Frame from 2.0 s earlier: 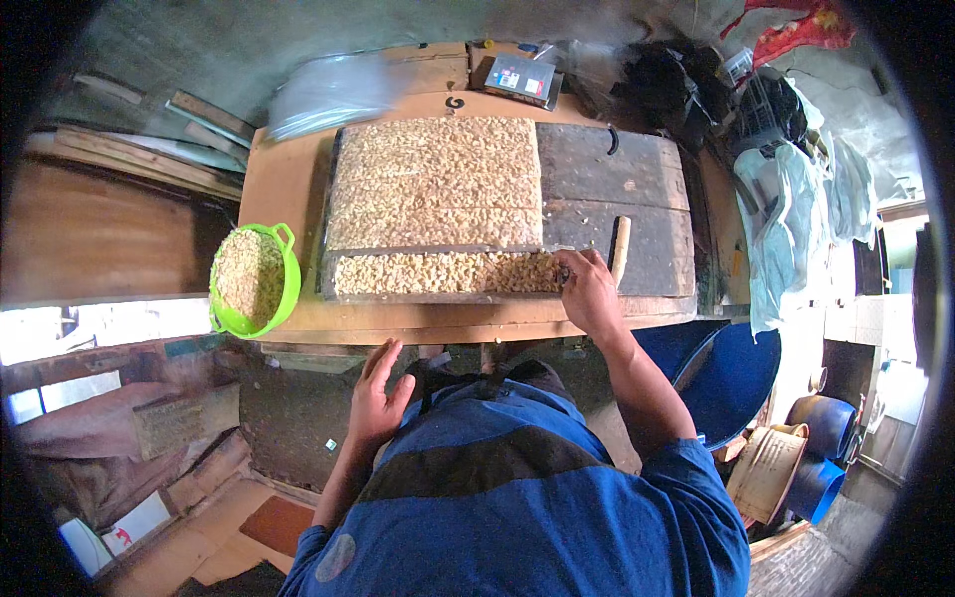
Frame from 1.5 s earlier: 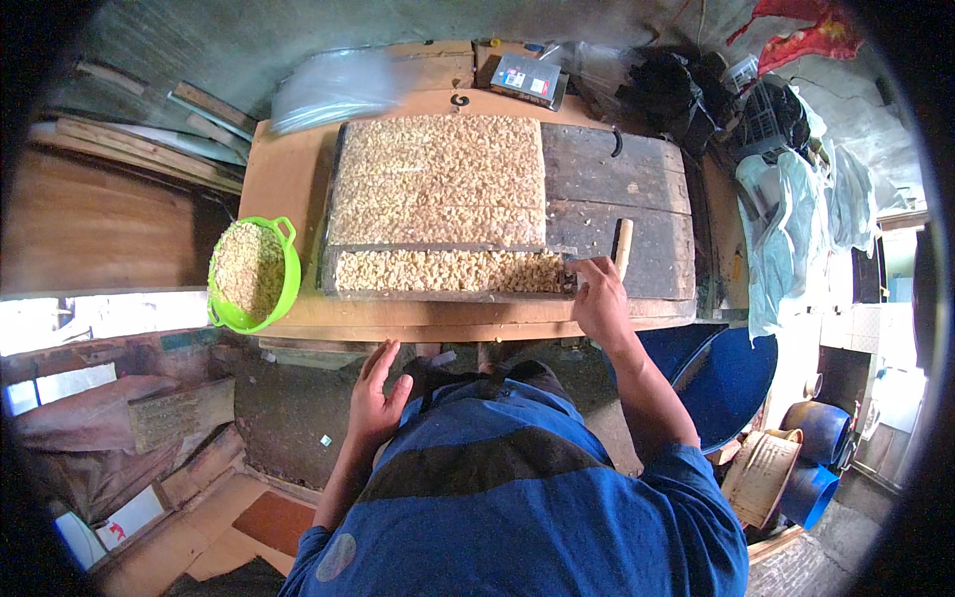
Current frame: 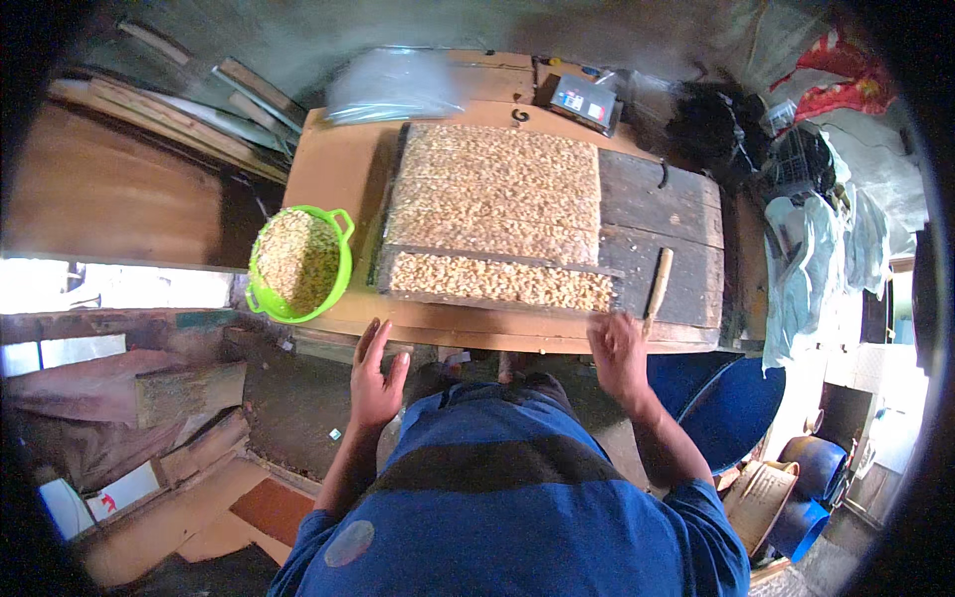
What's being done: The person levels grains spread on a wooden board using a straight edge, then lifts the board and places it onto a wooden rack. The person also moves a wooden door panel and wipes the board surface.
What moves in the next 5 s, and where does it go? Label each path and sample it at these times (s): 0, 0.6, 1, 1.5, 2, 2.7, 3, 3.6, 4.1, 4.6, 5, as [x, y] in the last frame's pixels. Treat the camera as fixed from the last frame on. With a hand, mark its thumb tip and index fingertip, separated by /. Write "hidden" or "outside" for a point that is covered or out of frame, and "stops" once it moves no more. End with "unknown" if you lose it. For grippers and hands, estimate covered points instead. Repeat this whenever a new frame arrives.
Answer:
left hand: [404, 356]/[388, 322] [406, 321]/[393, 286] [416, 323]/[398, 286] [433, 326]/[411, 281] [445, 340]/[425, 288] [384, 335]/[376, 301] [407, 314]/[400, 276] [412, 314]/[410, 273] unknown
right hand: [597, 336]/[596, 324] [566, 442]/[564, 436] [564, 445]/[561, 440] [565, 444]/[560, 440] [498, 341]/[500, 319] [421, 318]/[427, 276] [425, 316]/[431, 278] [602, 312]/[637, 303] [566, 315]/[602, 292] [549, 327]/[593, 291] [598, 318]/[595, 294]

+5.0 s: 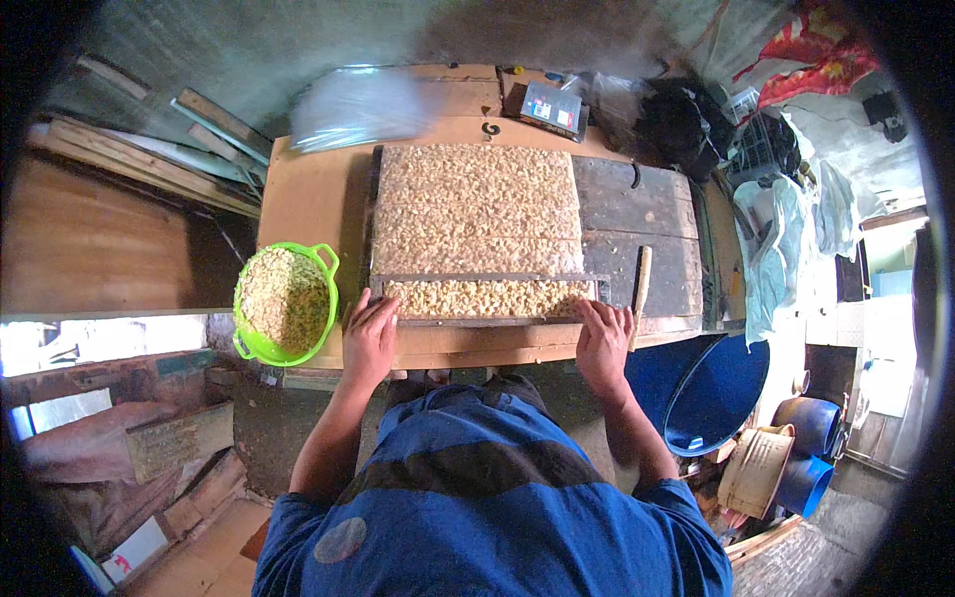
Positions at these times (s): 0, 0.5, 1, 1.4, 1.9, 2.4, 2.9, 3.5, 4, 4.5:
left hand: [393, 318]/[396, 300] [391, 301]/[391, 283] [392, 296]/[390, 272] [403, 336]/[393, 302] [427, 355]/[409, 312] [428, 357]/[410, 312] [427, 355]/[407, 312] [407, 327]/[391, 280] [454, 311]/[456, 279] [455, 315]/[466, 294]
right hand: [590, 323]/[584, 301] [599, 302]/[599, 285] [481, 348]/[475, 316] [464, 343]/[465, 314] [417, 293]/[418, 266] [421, 299]/[409, 283] [424, 316]/[408, 301] [424, 326]/[410, 311] [577, 319]/[586, 298] [554, 305]/[552, 276]

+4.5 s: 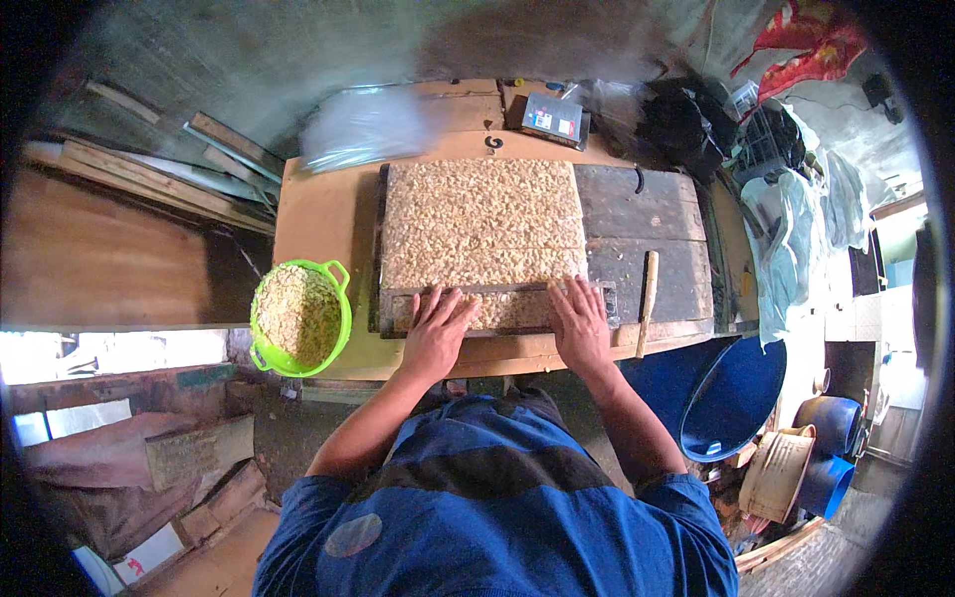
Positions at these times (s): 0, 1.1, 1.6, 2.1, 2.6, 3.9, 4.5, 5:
small curved black tool: [640, 179] [640, 179] [640, 179] [640, 179] [640, 179] [629, 172] [634, 200] [562, 311]
left hand: [464, 327]/[474, 306] [419, 321]/[420, 305] [418, 324]/[419, 314] [488, 340]/[496, 309] [492, 358]/[502, 323] [489, 363]/[493, 324] [495, 360]/[494, 323] [503, 363]/[508, 322]
right hand: [561, 314]/[558, 285] [558, 320]/[551, 297] [557, 320]/[550, 302] [571, 327]/[556, 312] [642, 309]/[645, 298] [641, 181]/[648, 180] [637, 215]/[640, 212] [571, 332]/[575, 324]

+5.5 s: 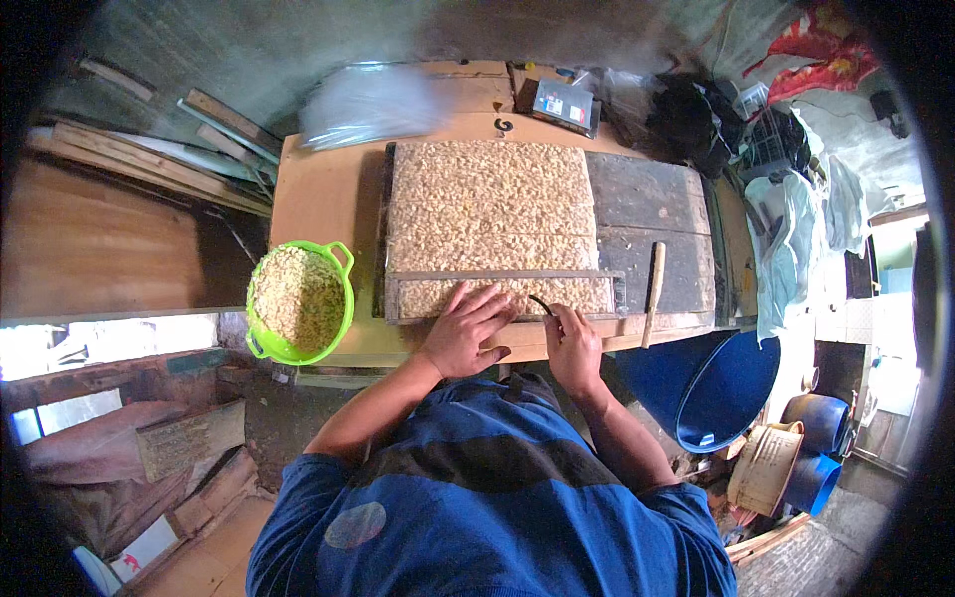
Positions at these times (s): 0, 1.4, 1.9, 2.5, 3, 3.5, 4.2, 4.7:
small curved black tool: [543, 304] [635, 321] [623, 308] [606, 307] [589, 307] [587, 309] [506, 307] [479, 310]
left hand: [509, 353]/[513, 310] [577, 353]/[582, 311] [574, 354]/[580, 311] [567, 357]/[571, 316] [546, 357]/[546, 316] [532, 354]/[532, 314] [490, 354]/[490, 315] [453, 353]/[454, 313]
right hand: [551, 318]/[554, 308] [619, 339]/[623, 331] [609, 321]/[612, 313] [594, 322]/[597, 314] [581, 324]/[584, 316] [584, 327]/[587, 317] [517, 319]/[521, 312] [503, 321]/[505, 314]

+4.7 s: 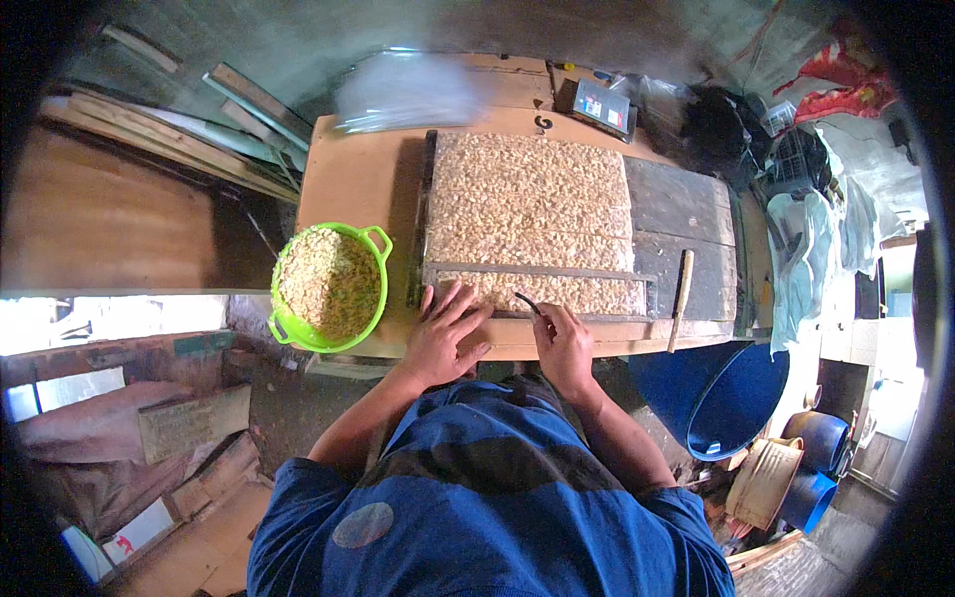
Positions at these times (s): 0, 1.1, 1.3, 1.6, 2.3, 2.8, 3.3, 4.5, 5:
small curved black tool: [528, 303] [507, 303] [486, 301] [471, 302] [478, 289] [505, 296] [621, 299] [665, 316] [688, 327]
left hand: [487, 346]/[490, 306] [469, 347]/[467, 307] [466, 348]/[465, 307] [467, 351]/[464, 306] [467, 353]/[461, 308] [470, 345]/[455, 304] [465, 334]/[452, 291] [570, 377]/[578, 356] [564, 359]/[564, 354]
right hand: [539, 316]/[541, 310] [517, 317]/[520, 310] [498, 313]/[502, 305] [484, 315]/[486, 307] [487, 299]/[489, 290] [518, 311]/[518, 301] [626, 316]/[630, 310] [668, 333]/[673, 330] [689, 340]/[692, 336]

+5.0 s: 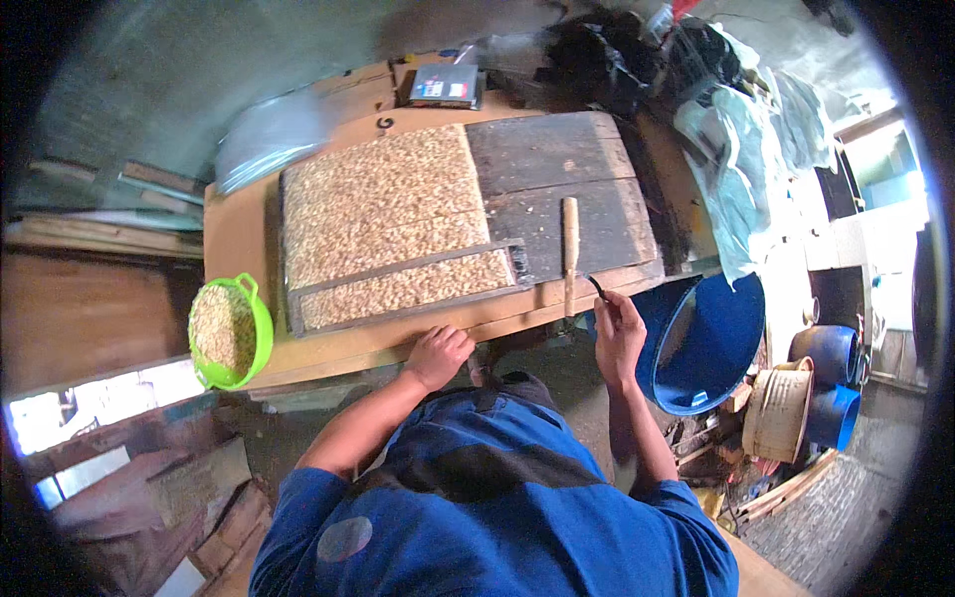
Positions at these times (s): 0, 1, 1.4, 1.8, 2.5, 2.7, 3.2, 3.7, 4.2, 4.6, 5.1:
small curved black tool: [597, 287] [684, 249] [685, 248] hidden hidden hidden hidden hidden hidden hidden hidden
left hand: [465, 352]/[466, 348] [377, 388]/[373, 387] [365, 400]/[361, 400] [353, 403]/[350, 400] [250, 385]/[243, 378] [246, 366]/[233, 356] [267, 377]/[234, 365] [262, 364]/[229, 349] [255, 351]/[224, 337] [258, 349]/[227, 335] [262, 347]/[229, 333]
right hand: [600, 301]/[606, 296] [688, 254]/[691, 249] [695, 253]/[699, 249] [572, 216]/[569, 207] [558, 212]/[559, 209] [561, 212]/[565, 208] [568, 202]/[573, 200] [392, 270]/[391, 274] [280, 339]/[276, 340] [222, 350]/[220, 350] [213, 362]/[212, 366]

